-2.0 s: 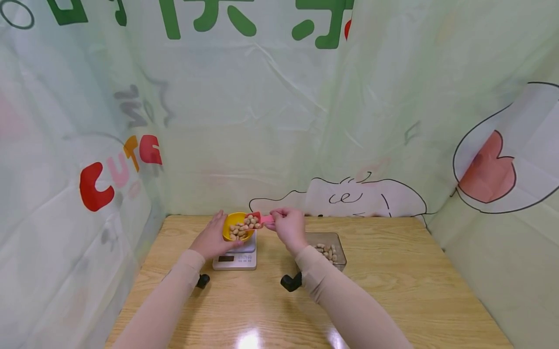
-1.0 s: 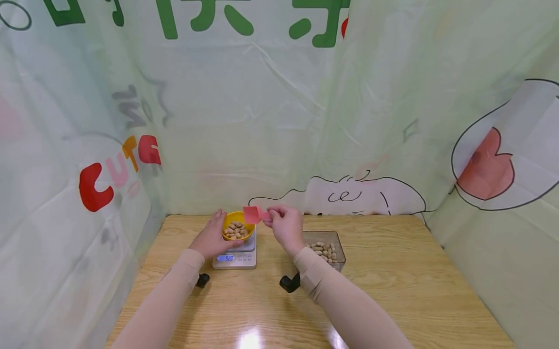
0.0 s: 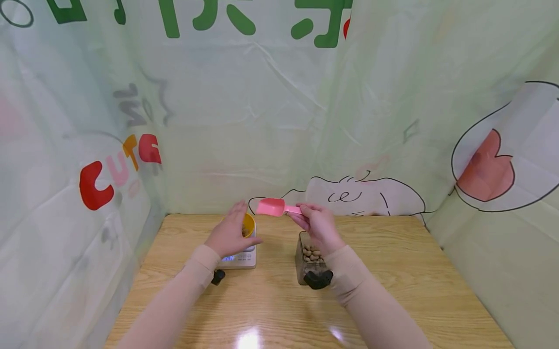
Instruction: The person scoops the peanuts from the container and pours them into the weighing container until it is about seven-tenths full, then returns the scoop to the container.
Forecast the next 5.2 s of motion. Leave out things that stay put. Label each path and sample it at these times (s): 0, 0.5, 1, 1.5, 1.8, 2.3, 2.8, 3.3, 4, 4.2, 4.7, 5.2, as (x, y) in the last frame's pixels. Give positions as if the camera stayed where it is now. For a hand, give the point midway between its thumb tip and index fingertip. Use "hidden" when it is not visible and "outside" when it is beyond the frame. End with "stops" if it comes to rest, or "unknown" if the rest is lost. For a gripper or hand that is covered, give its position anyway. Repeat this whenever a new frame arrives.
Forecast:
pink plastic scoop: (279, 207) (303, 213) (326, 223) (339, 239) (339, 244) (340, 243) (331, 248) (330, 248) stops
left hand: (268, 220) (292, 226) (313, 240) (320, 245) unknown
right hand: (312, 204) (338, 210) (363, 222) (375, 235) (370, 237) (362, 239) (352, 251) (352, 239) (346, 242) (348, 241) (343, 245) (348, 241)

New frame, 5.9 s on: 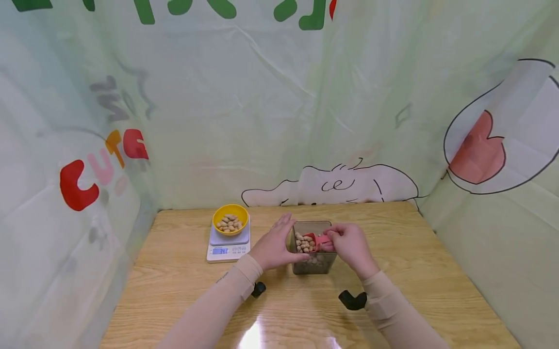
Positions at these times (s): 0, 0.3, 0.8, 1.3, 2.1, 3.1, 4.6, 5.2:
pink plastic scoop: (318, 240) (319, 240) (314, 241) (318, 238) (316, 240) (319, 238) (327, 223) (317, 210)
scoopful of peanuts: hidden hidden (304, 243) (306, 240) (307, 242) (308, 239) (316, 223) (307, 210)
right hand: (339, 232) (343, 231) (335, 233) (343, 229) (342, 229) (346, 228) (359, 216) (348, 203)

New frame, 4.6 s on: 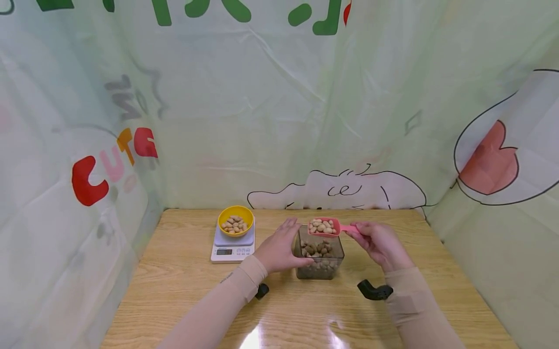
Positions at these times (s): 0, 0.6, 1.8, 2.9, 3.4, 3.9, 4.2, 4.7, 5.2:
pink plastic scoop: (333, 228) (323, 214) (273, 206) (256, 205) (258, 204) (258, 209) (257, 210) (263, 209) (284, 218)
scoopful of peanuts: (321, 227) (313, 214) (264, 206) (238, 219) hidden hidden hidden hidden hidden
left hand: (320, 240) (315, 238) (250, 218) (244, 220) (244, 220) (246, 218) (249, 217) (258, 213) (269, 217)
right hand: (365, 222) (355, 208) (303, 198) (280, 197) (282, 196) (283, 200) (285, 202) (294, 202) (318, 212)

